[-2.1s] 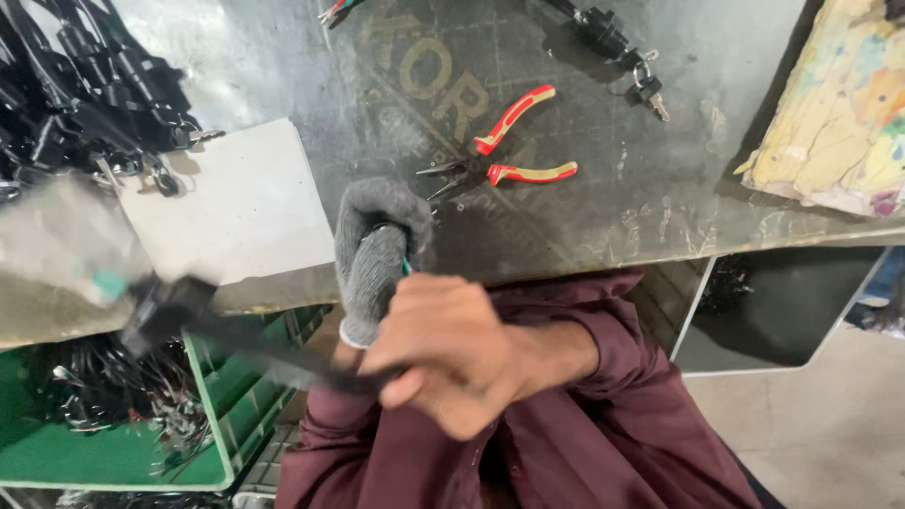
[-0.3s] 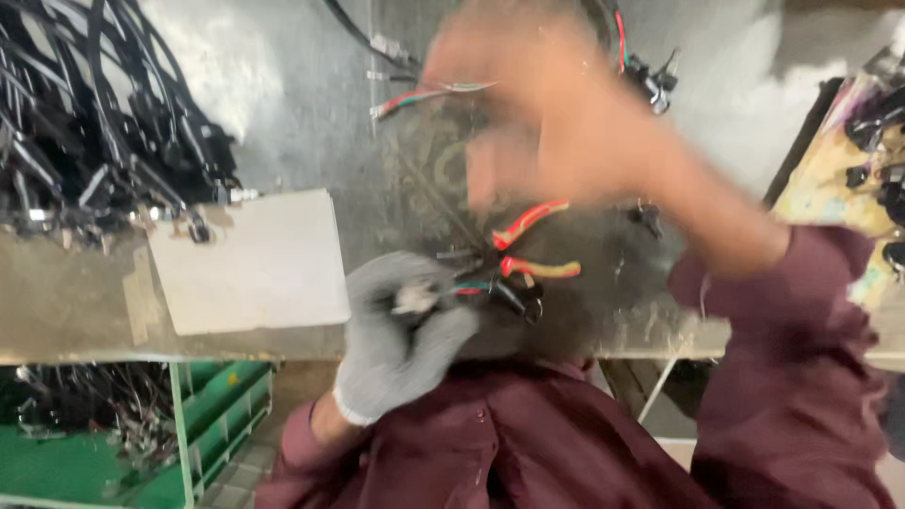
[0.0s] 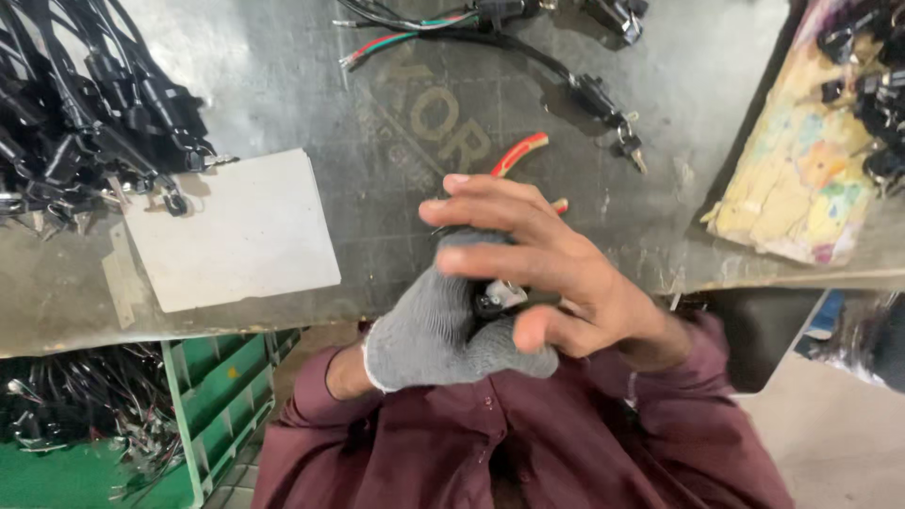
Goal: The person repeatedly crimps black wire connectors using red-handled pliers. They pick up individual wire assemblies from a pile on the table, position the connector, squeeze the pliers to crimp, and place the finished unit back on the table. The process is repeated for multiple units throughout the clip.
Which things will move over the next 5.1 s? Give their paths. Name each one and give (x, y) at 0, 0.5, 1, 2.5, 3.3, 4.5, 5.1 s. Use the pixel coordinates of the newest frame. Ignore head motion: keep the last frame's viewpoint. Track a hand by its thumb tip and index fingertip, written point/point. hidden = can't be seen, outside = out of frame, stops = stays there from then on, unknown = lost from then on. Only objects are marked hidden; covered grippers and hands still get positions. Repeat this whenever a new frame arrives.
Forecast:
black key switch with cable: (492, 298) (538, 313) (434, 260) (418, 245) (426, 254) (427, 263) (438, 272)
left hand: (527, 345)/(531, 270) (518, 324)/(515, 298) (416, 259)/(446, 271) (404, 238)/(417, 230) (407, 247)/(415, 236) (426, 272)/(407, 250) (444, 286)/(430, 239)
right hand: (541, 324)/(475, 268) (659, 265)/(601, 282) (478, 219)/(498, 151) (452, 247)/(440, 249) (435, 279)/(436, 229) (433, 274)/(429, 242) (448, 280)/(441, 272)

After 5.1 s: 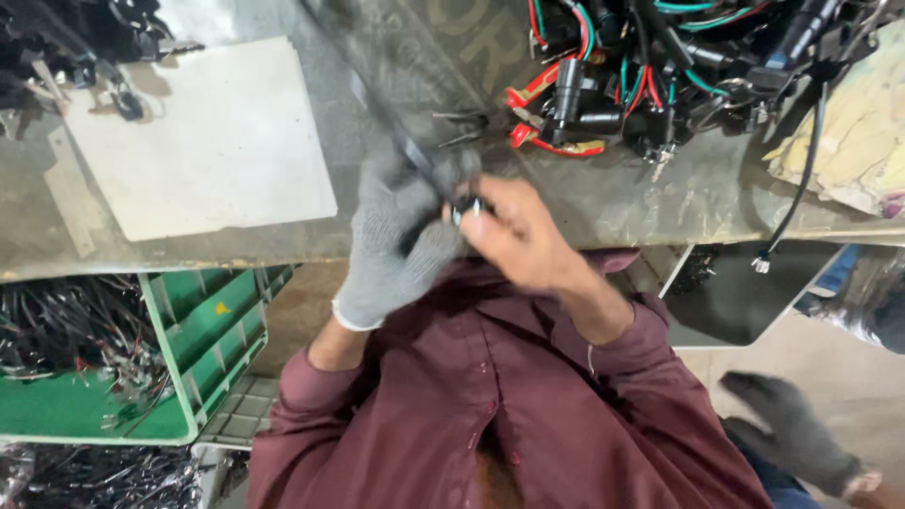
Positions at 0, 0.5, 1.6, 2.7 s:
red-handled pliers: (529, 122) (529, 122) (626, 114) (466, 204)
black key switch with cable: (452, 206) (445, 246) (394, 206) (399, 224)
left hand: (459, 223)/(446, 164) (456, 268)/(460, 250) (364, 213)/(396, 162) (414, 224)/(364, 168)
right hand: (463, 216)/(453, 207) (458, 276)/(420, 232) (527, 131)/(532, 67) (463, 200)/(464, 182)

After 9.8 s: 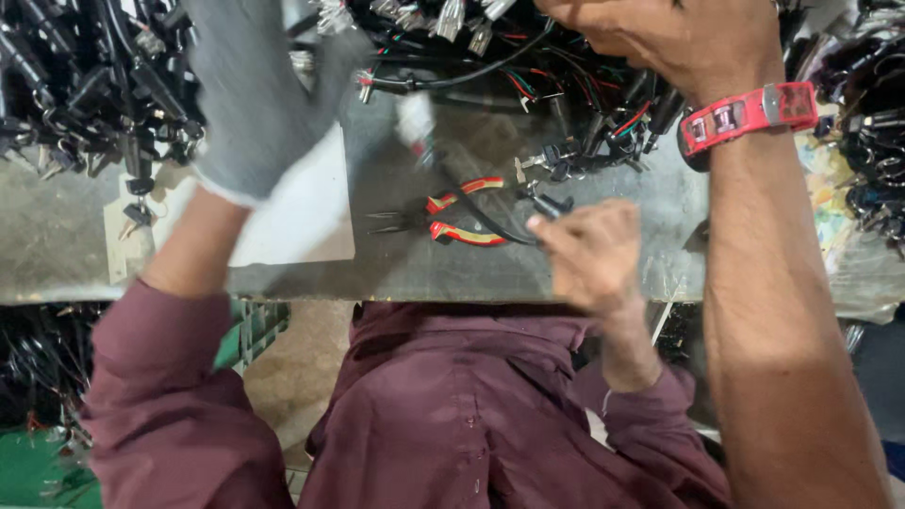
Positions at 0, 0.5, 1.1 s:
black key switch with cable: (537, 221) (531, 126) hidden
bunch of black switches with red and green wires: (523, 64) (523, 64) (537, 24)
left hand: (377, 83)/outside (382, 84)/(334, 7) (514, 109)/(551, 76)
right hand: (558, 232)/(543, 214) (571, 115)/(564, 75) outside/(624, 31)

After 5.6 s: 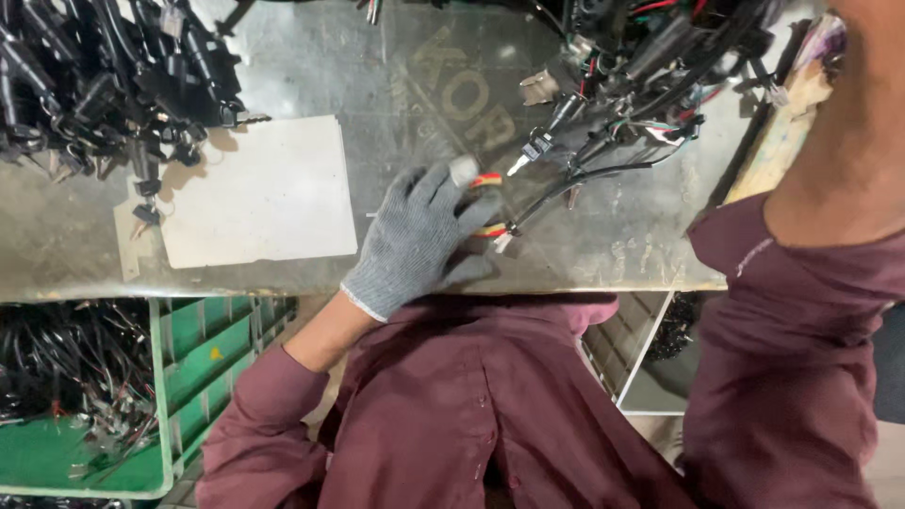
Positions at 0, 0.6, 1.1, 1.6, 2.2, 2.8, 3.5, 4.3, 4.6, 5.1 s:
red-handled pliers: (475, 206) (306, 213) (303, 220) stops
black key switch with cable: hidden hidden hidden hidden (403, 264) (421, 268) (436, 222) (436, 246) (438, 237) (457, 244)
bunch of black switches with red and green wires: hidden (531, 90) (538, 124) stops
bunch of black cabled switches with keys: (113, 78) (113, 78) hidden hidden (80, 155) stops
left hand: (484, 252)/(487, 188) (319, 205)/(282, 148) unknown

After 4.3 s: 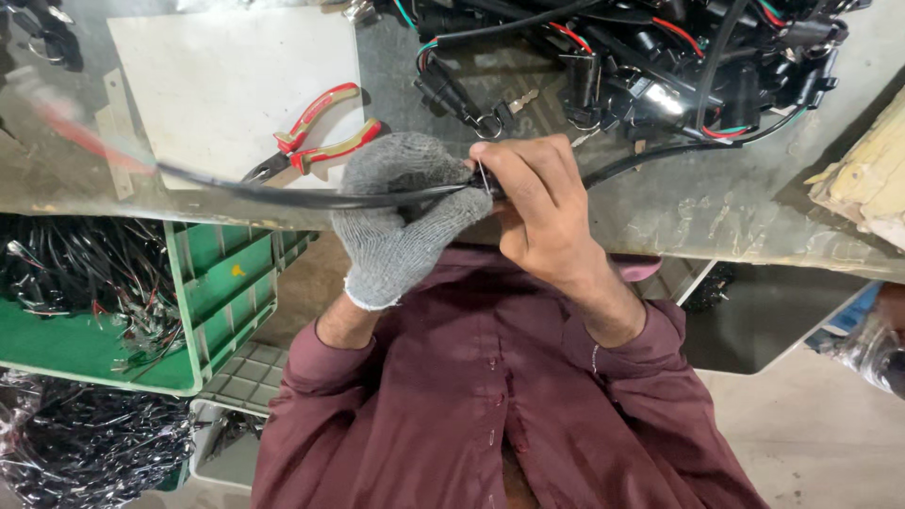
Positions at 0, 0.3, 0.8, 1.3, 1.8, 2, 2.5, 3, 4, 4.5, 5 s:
red-handled pliers: (304, 147) (304, 147) (304, 147) (304, 147) (301, 154) (368, 141) (503, 184) (492, 186) (498, 207) (465, 144) (490, 165)
black key switch with cable: (464, 188) (472, 176) (493, 185) (436, 229) (250, 237) (321, 238) (438, 221) (432, 211) (447, 226) (71, 109) (78, 14)
left hand: (481, 198)/(447, 168) (470, 188)/(444, 139) (490, 220)/(493, 159) (450, 245)/(459, 233) (262, 217)/(274, 188) (343, 239)/(352, 207) (435, 216)/(430, 137) (465, 231)/(421, 139) (456, 257)/(454, 157) (164, 134)/(87, 83) (535, 193)/(533, 104)
right hand: (505, 196)/(487, 152) (498, 201)/(474, 146) (491, 200)/(479, 191) (464, 254)/(439, 208) (326, 190)/(306, 116) (369, 172)/(370, 117) (504, 180)/(496, 155) (480, 195)/(493, 159) (460, 193)/(482, 171) (422, 183)/(467, 101) (899, 50)/outside

